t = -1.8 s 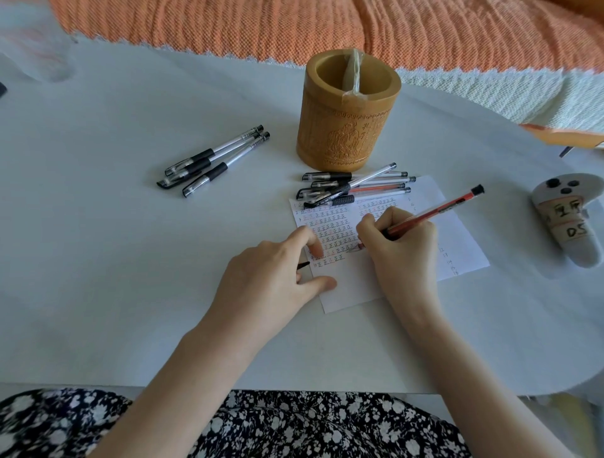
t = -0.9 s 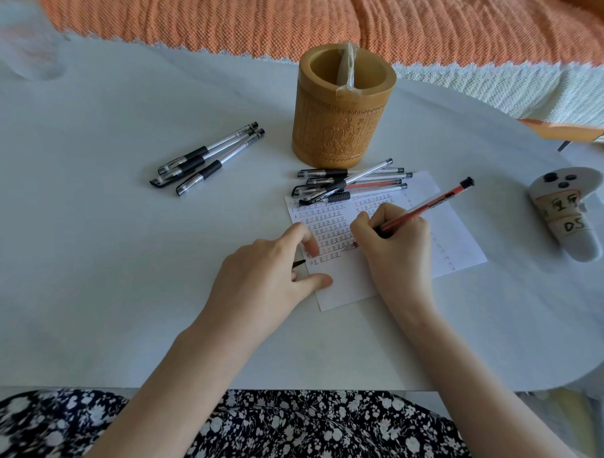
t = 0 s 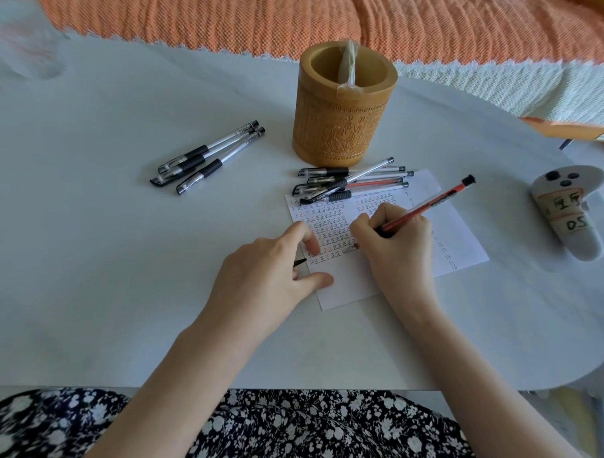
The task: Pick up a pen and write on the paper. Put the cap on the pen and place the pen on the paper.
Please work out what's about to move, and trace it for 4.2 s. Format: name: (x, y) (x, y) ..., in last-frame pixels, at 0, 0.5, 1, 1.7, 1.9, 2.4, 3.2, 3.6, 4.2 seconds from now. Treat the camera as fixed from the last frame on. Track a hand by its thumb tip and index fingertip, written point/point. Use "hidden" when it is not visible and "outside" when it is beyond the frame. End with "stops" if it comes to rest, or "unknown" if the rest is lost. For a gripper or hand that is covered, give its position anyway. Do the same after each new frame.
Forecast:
red gel pen with black grip: (417, 210) (420, 210) (415, 209) (417, 209) (417, 209) (428, 207) (402, 217) (388, 213) (394, 210)
left hand: (339, 272)/(315, 248) (340, 273)/(315, 249) (341, 271)/(316, 246) (340, 272)/(316, 247) (340, 272)/(314, 246) (338, 273)/(322, 247) (344, 249)/(349, 218) (340, 242)/(336, 250) (352, 239)/(332, 269)
right hand: (360, 222)/(378, 244) (360, 219)/(378, 245) (357, 224)/(377, 245) (358, 225)/(379, 244) (359, 225)/(383, 241) (363, 212)/(383, 237) (339, 223)/(346, 236) (345, 217)/(350, 228) (351, 218)/(362, 232)

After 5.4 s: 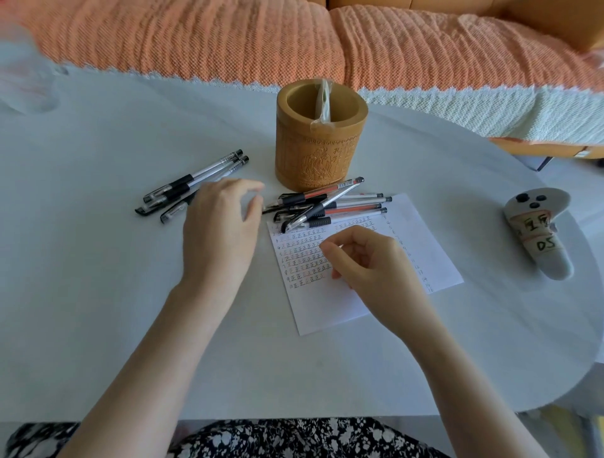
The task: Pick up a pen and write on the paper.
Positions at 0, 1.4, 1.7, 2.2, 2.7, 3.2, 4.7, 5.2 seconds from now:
clear gel pen with black grip and label: (217, 178) (359, 235) (364, 229) (366, 232) (367, 234) (404, 234) (388, 235) (391, 234)
left hand: (253, 191)/(257, 180) (320, 250)/(322, 253) (323, 244)/(324, 255) (328, 241)/(332, 262) (330, 250)/(324, 263) (329, 296)/(303, 262) (326, 301)/(300, 266) (325, 300)/(299, 267)
right hand: (324, 245)/(322, 255) (329, 218)/(330, 243) (331, 219)/(332, 244) (336, 222)/(333, 249) (335, 223)/(332, 249) (341, 227)/(358, 250) (340, 238)/(358, 265) (344, 237)/(362, 262)

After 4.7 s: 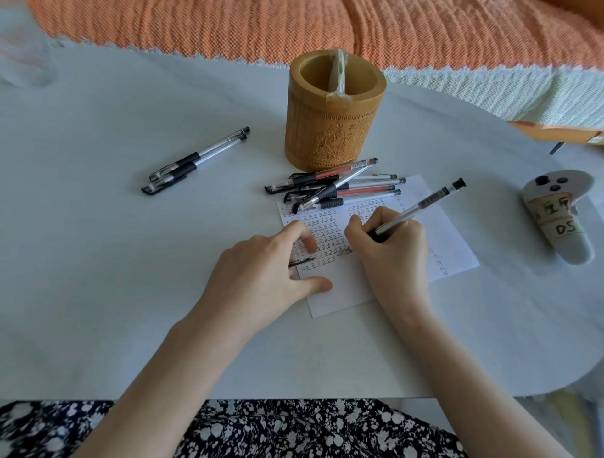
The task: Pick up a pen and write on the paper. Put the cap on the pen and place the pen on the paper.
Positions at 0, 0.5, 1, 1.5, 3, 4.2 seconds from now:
clear gel pen with black grip and label: (408, 214) (412, 213) (407, 213) (408, 213) (406, 212) (418, 207)
left hand: (340, 283)/(313, 247) (338, 282)/(312, 248) (339, 282)/(312, 248) (339, 283)/(312, 247) (339, 282)/(312, 247) (330, 255)/(345, 230)
right hand: (353, 219)/(373, 246) (357, 218)/(377, 244) (355, 226)/(376, 246) (356, 222)/(376, 245) (354, 227)/(374, 245) (372, 203)/(358, 232)

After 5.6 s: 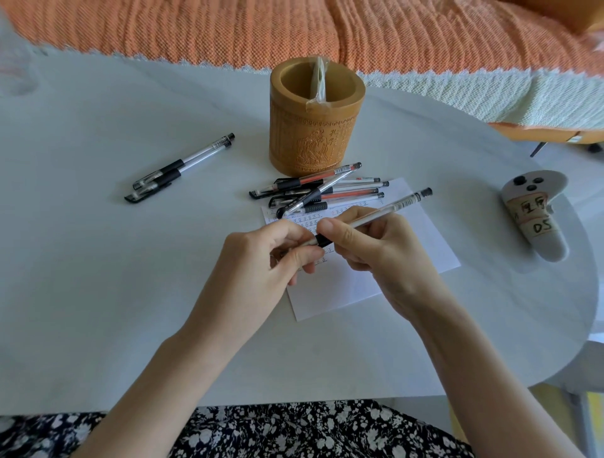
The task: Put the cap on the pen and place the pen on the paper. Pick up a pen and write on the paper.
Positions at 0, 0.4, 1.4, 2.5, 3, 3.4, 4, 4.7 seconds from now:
clear gel pen with black grip and label: (361, 222) (316, 181) (311, 183) stops
clear gel pen with black grip: (179, 173) (179, 173) (179, 173) (316, 199) (336, 201) (346, 207) (401, 219) (396, 221)
left hand: (320, 250)/(319, 255) (281, 190)/(280, 184) (245, 177)/(252, 168) (274, 216)/(288, 203) (315, 226)/(313, 229) (325, 232)/(318, 231) (329, 279)/(300, 245) (330, 283)/(301, 242)
right hand: (322, 224)/(328, 242) (325, 215)/(320, 231) (328, 226)/(326, 234) (317, 196)/(311, 193) (336, 188)/(322, 206) (331, 198)/(331, 215) (332, 206)/(347, 237) (346, 222)/(367, 251)

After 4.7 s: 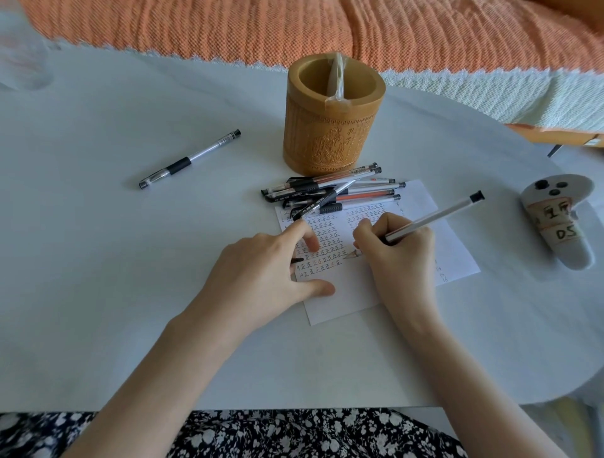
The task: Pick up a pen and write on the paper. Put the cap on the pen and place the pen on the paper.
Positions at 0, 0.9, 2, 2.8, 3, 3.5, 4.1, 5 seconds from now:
clear gel pen with black grip: (416, 225) (415, 224) (415, 224) (413, 224) (414, 223) (419, 221) (427, 220) (383, 216)
left hand: (344, 286)/(316, 244) (343, 286)/(315, 244) (343, 287)/(315, 245) (344, 286)/(316, 243) (343, 286)/(315, 242) (342, 284)/(316, 246) (337, 258)/(347, 222) (336, 245)/(336, 239)
right hand: (362, 224)/(383, 254) (361, 226)/(381, 254) (362, 227)/(383, 254) (358, 231)/(382, 254) (359, 231)/(383, 253) (364, 228)/(385, 252) (370, 222)/(379, 237) (350, 224)/(350, 228)

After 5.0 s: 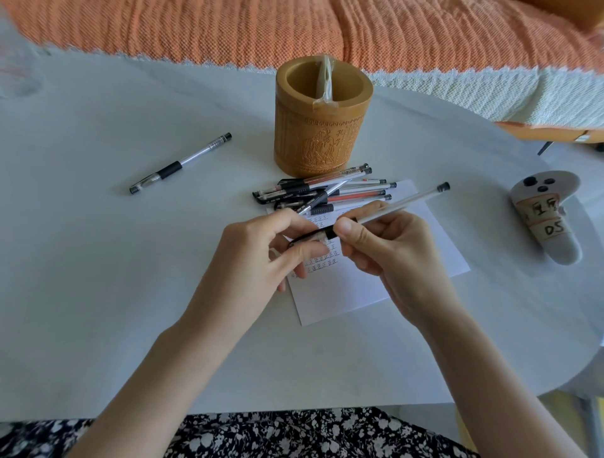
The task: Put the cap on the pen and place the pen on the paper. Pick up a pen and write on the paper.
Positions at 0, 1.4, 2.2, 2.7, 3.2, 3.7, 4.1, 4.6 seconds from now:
clear gel pen with black grip: (370, 216) (324, 199) stops
clear gel pen with black grip: (181, 163) (181, 163) (198, 177) (321, 213) (356, 211) (368, 213) (423, 215) (415, 223)
left hand: (327, 246)/(326, 240) (281, 181)/(272, 173) (168, 190)/(175, 166) (283, 218)/(303, 208) (326, 225)/(332, 228) (332, 228)/(332, 245) (331, 252)/(306, 242) (328, 286)/(294, 251)
right hand: (339, 225)/(340, 229) (330, 223)/(327, 222) (326, 226)/(320, 224) (325, 202)/(319, 202) (353, 191)/(339, 213) (354, 201)/(354, 221) (388, 202)/(358, 199) (356, 217)/(376, 252)

